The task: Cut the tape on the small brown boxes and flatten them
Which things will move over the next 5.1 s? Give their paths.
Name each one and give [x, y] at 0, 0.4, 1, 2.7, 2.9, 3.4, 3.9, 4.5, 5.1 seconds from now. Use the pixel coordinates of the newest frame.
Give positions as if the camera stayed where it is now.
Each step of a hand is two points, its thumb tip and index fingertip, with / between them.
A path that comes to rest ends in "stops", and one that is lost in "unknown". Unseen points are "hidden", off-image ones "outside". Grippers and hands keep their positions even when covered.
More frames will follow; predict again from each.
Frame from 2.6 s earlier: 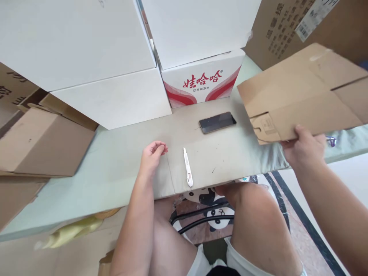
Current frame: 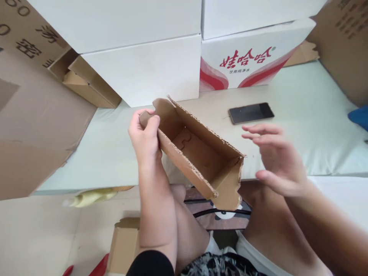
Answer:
small brown taped box: [195, 152] [186, 153] [203, 150] [211, 124] [215, 126] [157, 101] [189, 128] [217, 132] [231, 132]
white utility knife: hidden hidden hidden hidden hidden [214, 151] [262, 138] [264, 133] [264, 131]
left hand: [160, 115]/[152, 115] [157, 124]/[154, 114] [150, 133]/[168, 120] [165, 124]/[176, 127] [174, 149]/[189, 138] [147, 124]/[167, 112] [175, 130]/[192, 131] [212, 136]/[207, 119] [226, 143]/[236, 136]

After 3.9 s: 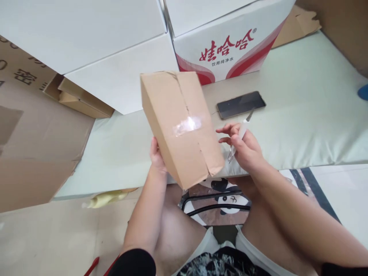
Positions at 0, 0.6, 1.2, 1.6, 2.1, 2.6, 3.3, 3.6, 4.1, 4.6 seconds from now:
small brown taped box: [181, 129] [207, 131] [210, 134] [204, 135] [207, 134] [209, 133] [209, 134] [209, 134] [207, 136] [207, 137]
white utility knife: [240, 136] [239, 131] [239, 130] [222, 128] [276, 120] [239, 129] [227, 135] [222, 136] [221, 148] [267, 134]
left hand: [155, 136]/[178, 133] [187, 140]/[185, 122] [203, 145]/[215, 136] [205, 147]/[202, 127] [205, 146]/[202, 123] [207, 148]/[219, 142] [209, 147]/[220, 139] [208, 147]/[218, 138] [203, 142]/[202, 122] [208, 149]/[215, 142]
right hand: [231, 134]/[234, 137] [222, 139]/[229, 140] [239, 138]/[230, 119] [232, 140]/[219, 130] [272, 142]/[264, 119] [252, 145]/[244, 127] [234, 144]/[222, 134] [229, 145]/[216, 139] [229, 155]/[225, 153] [267, 143]/[257, 130]

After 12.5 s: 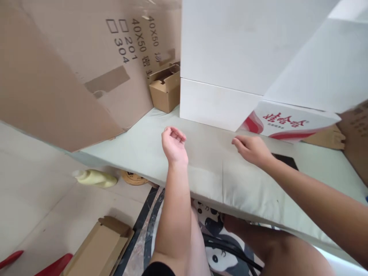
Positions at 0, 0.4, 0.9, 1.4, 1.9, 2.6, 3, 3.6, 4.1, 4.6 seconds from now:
small brown taped box: [165, 90] [165, 90] [167, 95] [180, 131] [241, 155] [259, 162] [257, 158] [243, 159] [242, 159] [237, 161]
left hand: [169, 128]/[175, 131] [139, 135]/[143, 135] [132, 138]/[138, 138] [110, 138]/[119, 142] [217, 127]/[213, 122] [247, 136]/[236, 124] [238, 135]/[228, 124] [249, 145]/[230, 127] [244, 147]/[234, 136] [244, 150]/[233, 137]
right hand: [233, 140]/[235, 147] [159, 105]/[154, 94] [152, 92]/[170, 89] [196, 148]/[183, 148] [268, 184]/[252, 180] [276, 192]/[277, 196] [266, 183]/[275, 174] [250, 191]/[251, 175] [264, 186]/[254, 161] [258, 172]/[244, 159]

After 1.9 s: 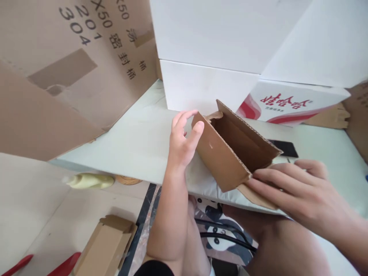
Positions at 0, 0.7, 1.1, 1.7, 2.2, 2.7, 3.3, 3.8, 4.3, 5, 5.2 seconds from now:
small brown taped box: [235, 152] [255, 158] [253, 153] [238, 154] [237, 154] [232, 156] [263, 149] [261, 148] [251, 147] [261, 149] [265, 153]
white utility knife: [303, 180] [303, 180] [303, 180] [303, 180] [303, 180] [303, 180] [303, 180] [303, 180] [303, 180] [292, 166] [298, 164]
left hand: [203, 122]/[200, 114] [241, 128]/[229, 114] [231, 127]/[219, 115] [244, 138]/[222, 118] [238, 140]/[227, 128] [239, 144]/[226, 129] [247, 139]/[240, 136] [247, 138]/[238, 138] [245, 131]/[244, 140] [269, 152]/[247, 128] [273, 154]/[251, 131]
right hand: [266, 188]/[247, 182] [275, 193]/[276, 198] [264, 181]/[275, 172] [246, 189]/[247, 173] [262, 184]/[250, 154] [254, 167]/[239, 151] [291, 166]/[292, 147] [284, 163]/[286, 142] [268, 166]/[270, 145] [291, 174]/[288, 164] [298, 172]/[298, 158]

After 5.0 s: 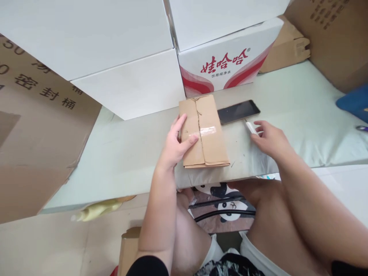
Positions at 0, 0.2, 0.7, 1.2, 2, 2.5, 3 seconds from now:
small brown taped box: [203, 131] [208, 132] [219, 131] [220, 134] [219, 135] [198, 137] [205, 164]
white utility knife: [252, 129] [249, 127] [297, 124] [269, 159] [245, 148] [238, 145] hidden
left hand: [199, 134]/[187, 114] [205, 135]/[192, 115] [218, 137]/[212, 119] [222, 141]/[213, 123] [212, 141]/[210, 128] [197, 138]/[192, 146] [177, 147]/[179, 158]
right hand: [253, 137]/[251, 127] [251, 136]/[250, 121] [277, 127]/[274, 109] [238, 144]/[231, 141] unknown

